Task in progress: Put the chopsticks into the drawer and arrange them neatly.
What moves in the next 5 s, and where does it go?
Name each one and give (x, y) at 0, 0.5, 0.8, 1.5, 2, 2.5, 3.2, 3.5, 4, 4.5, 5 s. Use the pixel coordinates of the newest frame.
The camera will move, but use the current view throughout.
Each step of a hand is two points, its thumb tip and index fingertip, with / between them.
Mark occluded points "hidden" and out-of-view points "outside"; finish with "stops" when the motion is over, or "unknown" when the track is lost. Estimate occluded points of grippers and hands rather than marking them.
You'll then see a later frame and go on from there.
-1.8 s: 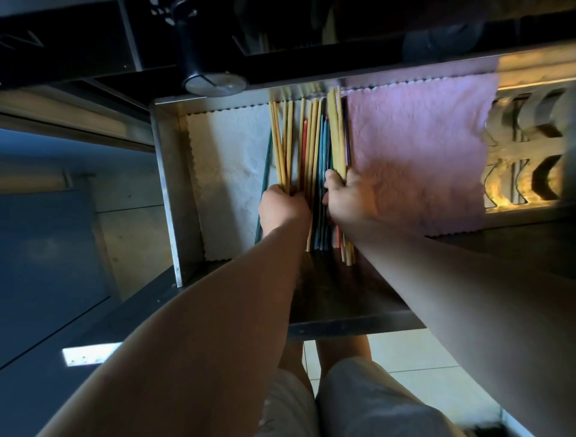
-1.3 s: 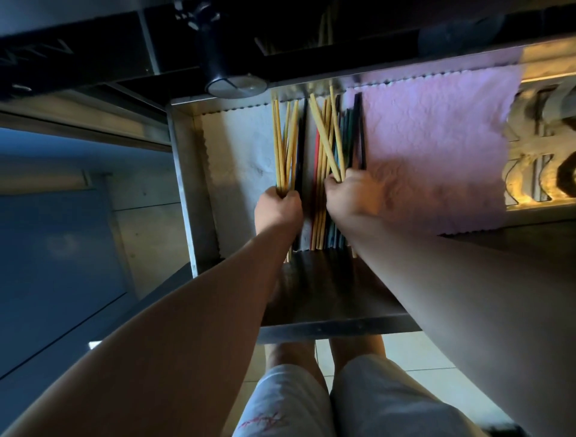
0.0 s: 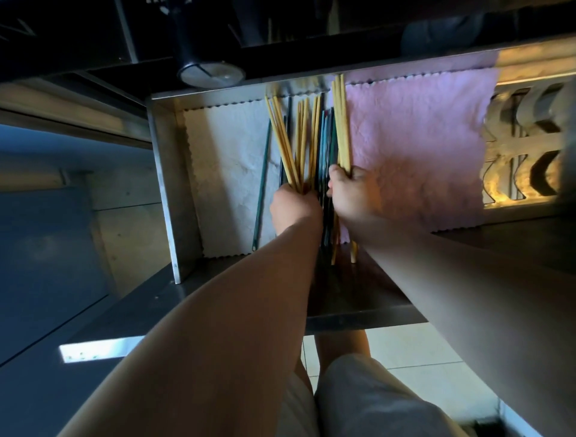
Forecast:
bundle of wooden chopsticks: (294, 178) (276, 178) (256, 180) (257, 178) (298, 174) (328, 170) (264, 189) (211, 200) (193, 184) (187, 181) (188, 181)
bundle of wooden chopsticks: (345, 168) (327, 170) (321, 173) (334, 165) (371, 165) (399, 161) (323, 176) (269, 185) (229, 181) (225, 178) (225, 179)
left hand: (310, 190)/(307, 189) (281, 186)/(282, 192) (269, 187)/(266, 200) (266, 177)/(264, 193) (308, 168)/(309, 187) (336, 166)/(333, 182) (264, 177)/(283, 195) (223, 198)/(230, 199) (213, 209)/(187, 186) (227, 224)/(213, 174) (230, 221)/(201, 178)
right hand: (331, 163)/(324, 181) (311, 171)/(323, 174) (314, 174)/(322, 180) (320, 167)/(323, 183) (347, 160)/(351, 179) (374, 157)/(378, 174) (303, 171)/(295, 188) (259, 187)/(254, 192) (236, 191)/(244, 178) (244, 184)/(246, 172) (244, 188)/(246, 175)

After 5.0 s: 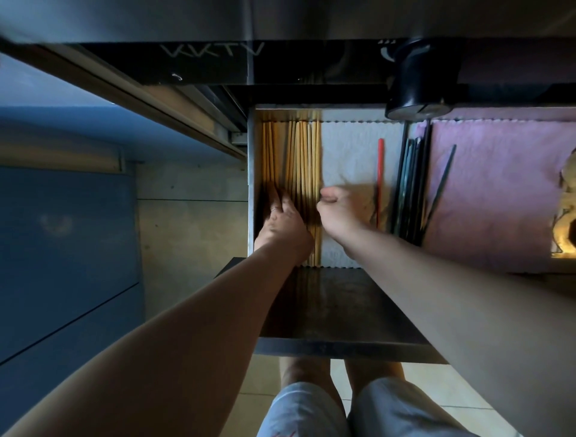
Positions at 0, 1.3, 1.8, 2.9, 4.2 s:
left hand: (301, 233)/(277, 187) (298, 228)/(304, 178) (300, 228)/(300, 181) (357, 233)/(352, 196) (391, 213)/(385, 218)
right hand: (321, 203)/(320, 190) (327, 198)/(321, 187) (325, 203)/(318, 200) (395, 205)/(380, 192) (413, 208)/(414, 206)

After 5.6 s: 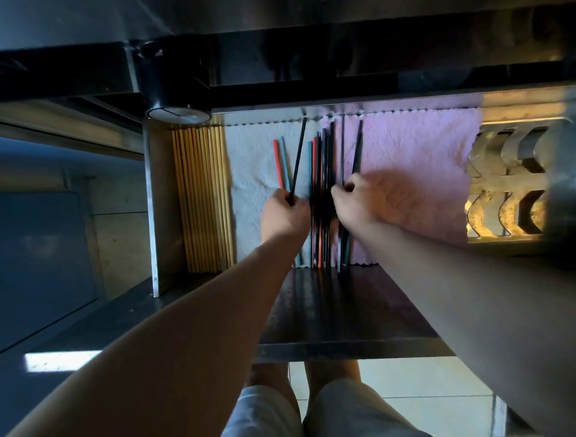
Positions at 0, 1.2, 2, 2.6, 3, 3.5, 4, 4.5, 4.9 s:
pair of black chopsticks: (292, 194) (318, 187) (328, 186) (293, 197) (277, 197) (284, 197) (289, 198) (308, 194) (265, 199)
pair of black chopsticks: (342, 191) (364, 191) (373, 190) (370, 191) (367, 192) (368, 192) (358, 193) (365, 184) (312, 187)
left hand: (298, 201)/(300, 202) (322, 202)/(323, 201) (335, 201)/(329, 201) (297, 198)/(303, 203) (277, 196)/(283, 203) (284, 199)/(294, 209) (291, 200)/(300, 209) (310, 195)/(317, 208) (265, 198)/(276, 206)
right hand: (338, 186)/(341, 190) (353, 183)/(348, 185) (364, 186)/(358, 193) (358, 184)/(362, 188) (353, 186)/(362, 191) (352, 188)/(354, 195) (343, 190)/(350, 195) (358, 182)/(352, 185) (301, 179)/(295, 195)

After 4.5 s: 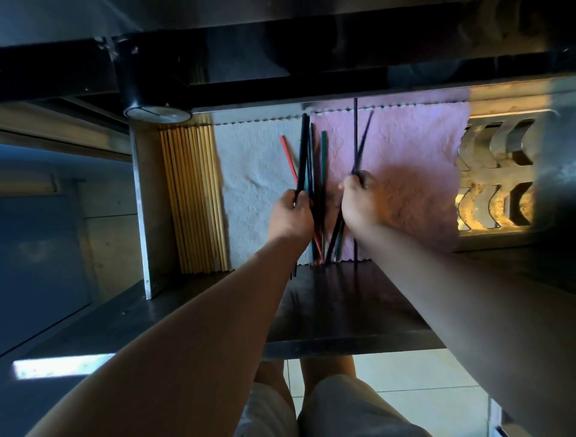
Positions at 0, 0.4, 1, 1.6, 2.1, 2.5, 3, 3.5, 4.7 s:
pair of black chopsticks: (300, 192) (257, 197) (225, 199) stops
pair of black chopsticks: (356, 180) (304, 184) (258, 196) (240, 196) (237, 196) stops
bunch of teal-green chopsticks: (286, 199) (286, 199) (286, 199) (286, 199) (286, 199) (286, 199) (286, 199) (295, 202) (305, 199)
bunch of dark blue chopsticks: (313, 192) (313, 192) (313, 192) (313, 192) (313, 192) (313, 192) (313, 192) (334, 187) (367, 183)
left hand: (301, 193)/(309, 205) (256, 197)/(268, 204) (230, 220)/(228, 205) (217, 236)/(231, 186) (211, 232)/(222, 186) (211, 233)/(222, 187) (228, 231)/(238, 188) (299, 215)/(290, 202) (295, 200)/(295, 193)
right hand: (349, 178)/(342, 181) (291, 177)/(286, 192) (247, 197)/(255, 187) (249, 206)/(242, 210) (246, 207)/(239, 205) (245, 208)/(239, 209) (271, 200)/(260, 200) (327, 200)/(318, 192) (349, 201)/(341, 192)

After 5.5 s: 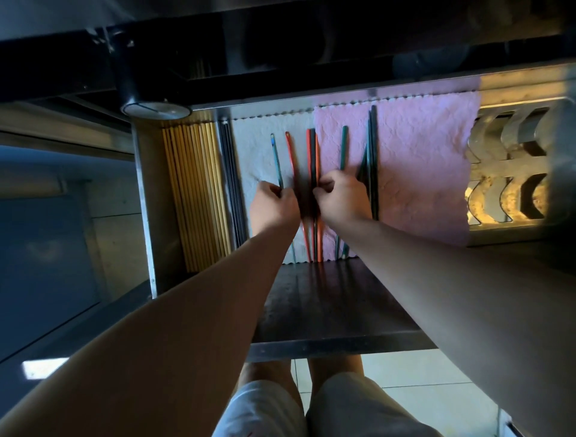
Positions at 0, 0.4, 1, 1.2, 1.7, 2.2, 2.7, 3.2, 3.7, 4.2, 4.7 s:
bunch of teal-green chopsticks: (283, 194) (275, 192) (269, 192) (286, 190) (300, 195) (331, 186) (325, 187) (334, 186) (346, 184) (345, 183) (297, 184)
orange chopstick: (319, 196) (317, 195) (319, 191) (344, 178) (329, 189) stops
left hand: (282, 191)/(282, 194) (275, 194)/(277, 195) (268, 193)/(270, 191) (286, 188)/(288, 189) (300, 194)/(303, 194) (337, 187)/(333, 187) (343, 191)/(330, 192) (344, 187)/(336, 193) (356, 187)/(342, 185) (351, 181)/(346, 188) (299, 180)/(298, 192)
right hand: (319, 186)/(317, 181) (308, 184)/(319, 186) (313, 181)/(319, 192) (337, 171)/(341, 179) (343, 178)/(351, 190) (369, 175)/(365, 191) (389, 185)/(393, 192) (384, 185)/(381, 189) (393, 180)/(389, 182) (357, 183)/(369, 183) (367, 172)/(365, 182)

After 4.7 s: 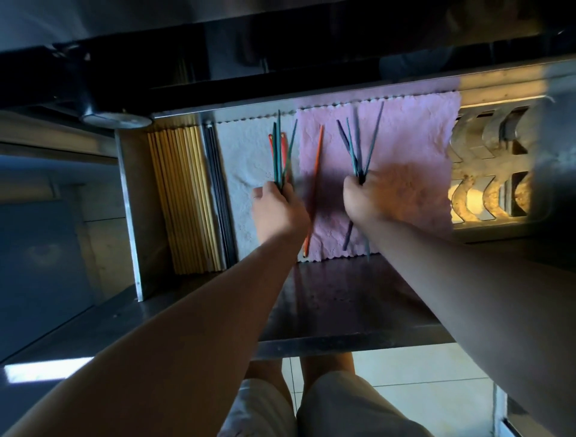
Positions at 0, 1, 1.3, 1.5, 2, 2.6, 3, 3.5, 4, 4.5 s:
bunch of teal-green chopsticks: (280, 186) (232, 201) stops
bunch of dark blue chopsticks: (360, 178) (273, 197) (269, 197) (266, 197) (253, 198) (250, 201) (252, 200) (251, 200) (248, 200) (243, 200)
red chopstick: (281, 196) (281, 196) (281, 196) (281, 196) (281, 196) (293, 193) (303, 200) (308, 207) (313, 213) (313, 213)
left hand: (282, 182)/(282, 194) (237, 222)/(239, 199) (234, 220)/(226, 197) (228, 220)/(224, 200) (230, 230)/(239, 180) (232, 235)/(246, 186) (234, 231)/(248, 185) (229, 236)/(239, 190) (226, 233)/(231, 186) (221, 228)/(228, 181)
right hand: (348, 173)/(349, 182) (251, 190)/(260, 192) (253, 200)/(261, 194) (250, 196)/(257, 196) (257, 191)/(261, 199) (262, 183)/(274, 177) (295, 179)/(290, 175) (260, 199)/(263, 190) (258, 199)/(261, 199) (256, 203)/(255, 214)

